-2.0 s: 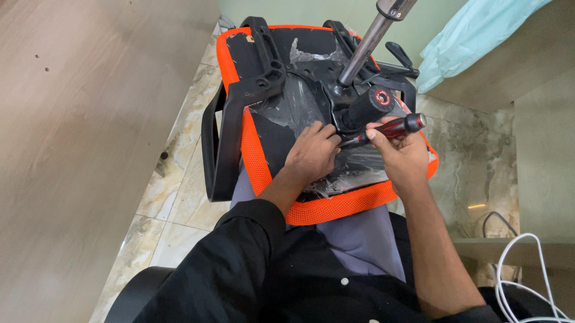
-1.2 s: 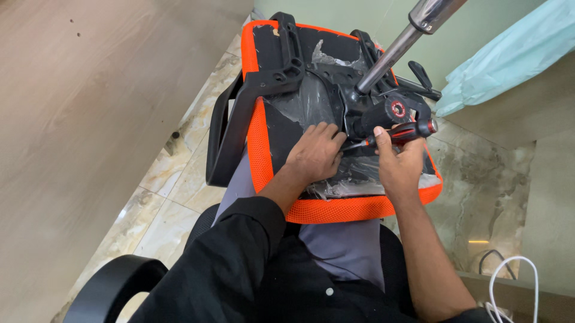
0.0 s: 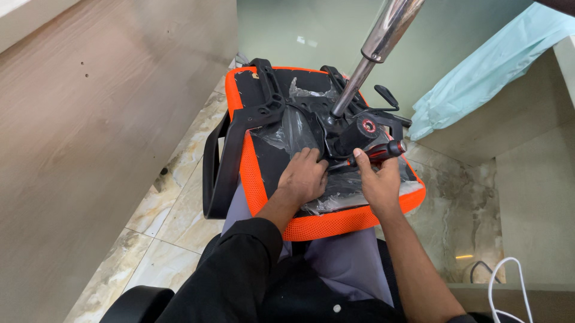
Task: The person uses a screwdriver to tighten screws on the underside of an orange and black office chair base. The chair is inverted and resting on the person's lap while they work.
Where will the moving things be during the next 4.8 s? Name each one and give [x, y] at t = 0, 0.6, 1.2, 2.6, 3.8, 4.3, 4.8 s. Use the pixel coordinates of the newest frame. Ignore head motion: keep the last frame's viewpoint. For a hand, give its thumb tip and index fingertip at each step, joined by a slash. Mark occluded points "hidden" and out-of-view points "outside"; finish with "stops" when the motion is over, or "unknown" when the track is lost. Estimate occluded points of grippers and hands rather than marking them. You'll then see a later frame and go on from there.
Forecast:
red and black screwdriver: [372, 154] [371, 154] [370, 151] [365, 149] [365, 151] [366, 152] [393, 166]
left hand: [324, 175]/[322, 168] [324, 174]/[321, 168] [324, 174]/[322, 168] [326, 173]/[324, 165] [324, 170]/[324, 163] [319, 175]/[323, 161] [349, 174]/[332, 143]
right hand: [357, 153]/[368, 152] [356, 152]/[367, 153] [354, 151]/[367, 146] [351, 156]/[356, 145] [346, 150]/[358, 145] [360, 149]/[374, 144] [384, 170]/[398, 167]

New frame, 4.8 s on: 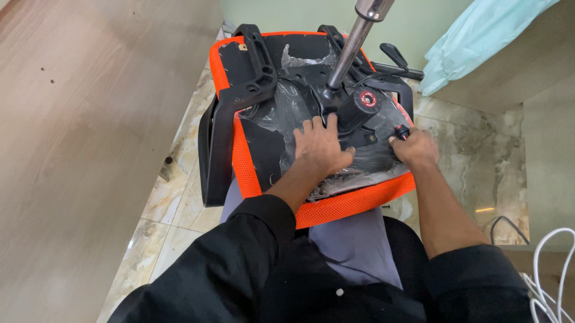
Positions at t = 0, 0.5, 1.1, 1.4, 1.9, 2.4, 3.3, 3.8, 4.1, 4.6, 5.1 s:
orange and black office chair: [314, 124] [313, 123] [287, 120] [272, 125] [262, 126] stops
red and black screwdriver: [402, 134] [412, 141] [371, 159] [350, 166] [331, 170] [326, 173] [342, 160] [343, 90] [335, 99] [326, 95] [324, 102]
left hand: [350, 152]/[329, 118] [360, 145]/[320, 108] [307, 117]/[280, 105] [293, 110]/[266, 108] [278, 99]/[259, 87] [269, 98]/[259, 89] [317, 146]/[319, 143] [302, 154]/[305, 140] [298, 149]/[299, 140] [293, 151]/[296, 141] [292, 149]/[294, 139]
right hand: [391, 139]/[407, 133] [394, 149]/[408, 146] [351, 169]/[374, 165] [334, 178]/[356, 171] [313, 180]/[337, 177] [310, 184]/[339, 186] [323, 170]/[350, 176] [330, 96]/[340, 79] [320, 106]/[333, 89] [313, 107]/[320, 95] [308, 112]/[315, 102]

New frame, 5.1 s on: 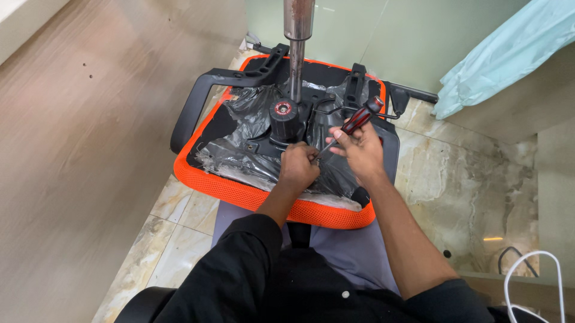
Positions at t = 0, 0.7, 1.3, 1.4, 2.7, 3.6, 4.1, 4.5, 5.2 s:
red and black screwdriver: [353, 124] [360, 131] [357, 134] [358, 134] [357, 133] [357, 135] [353, 131] [352, 130] [358, 133]
right hand: [337, 132]/[344, 122] [346, 134]/[359, 121] [342, 140]/[353, 129] [338, 137]/[354, 130] [339, 138]/[349, 128] [336, 135]/[349, 134] [334, 130]/[347, 126] stops

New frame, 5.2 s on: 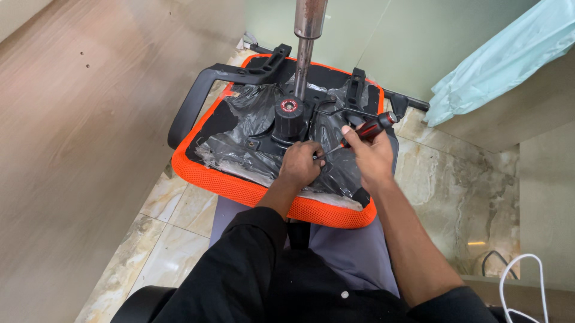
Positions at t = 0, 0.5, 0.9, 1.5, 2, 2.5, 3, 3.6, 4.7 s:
right hand: [345, 130]/[357, 127] [349, 136]/[355, 126] [345, 131]/[353, 130] [348, 137]/[354, 125] [345, 135]/[351, 125] [350, 131]/[359, 123] [348, 135]/[357, 126] [352, 133]/[360, 119] [359, 135]/[368, 118]

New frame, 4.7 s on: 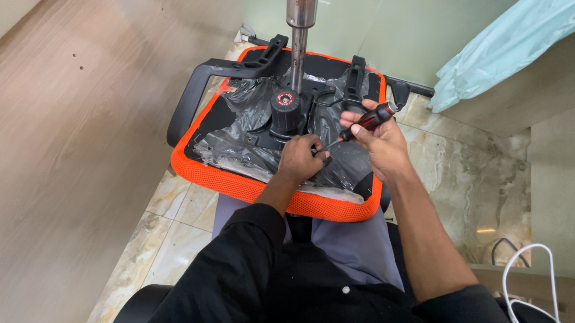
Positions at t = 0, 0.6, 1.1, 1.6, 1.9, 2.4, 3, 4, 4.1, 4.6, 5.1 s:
red and black screwdriver: [362, 124] [360, 123] [360, 125] [356, 120] [362, 124] [359, 121] [359, 124] [353, 120] stops
right hand: [357, 127]/[365, 109] [345, 121]/[356, 118] [346, 124]/[357, 118] [346, 122]/[350, 105] [344, 120]/[353, 120] [344, 122]/[352, 118] [345, 125]/[351, 112] [348, 125]/[355, 106] [344, 122]/[351, 108] [339, 122]/[347, 112] [341, 125]/[343, 111]

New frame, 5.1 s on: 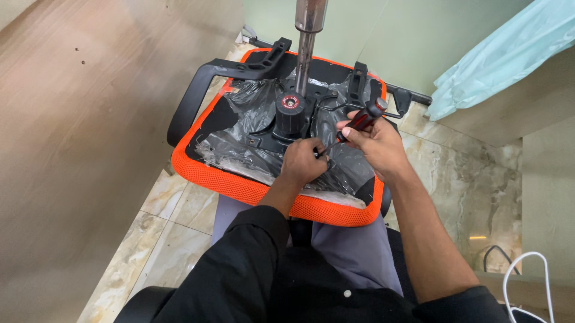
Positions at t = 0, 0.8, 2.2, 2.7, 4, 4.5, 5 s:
red and black screwdriver: [357, 124] [358, 128] [359, 126] [360, 128] [361, 128] [363, 127] [368, 130]
right hand: [348, 131]/[349, 117] [347, 132]/[351, 114] [347, 127]/[351, 117] [349, 128]/[351, 116] [350, 130]/[354, 115] [344, 127]/[355, 123] [355, 129]/[364, 122]

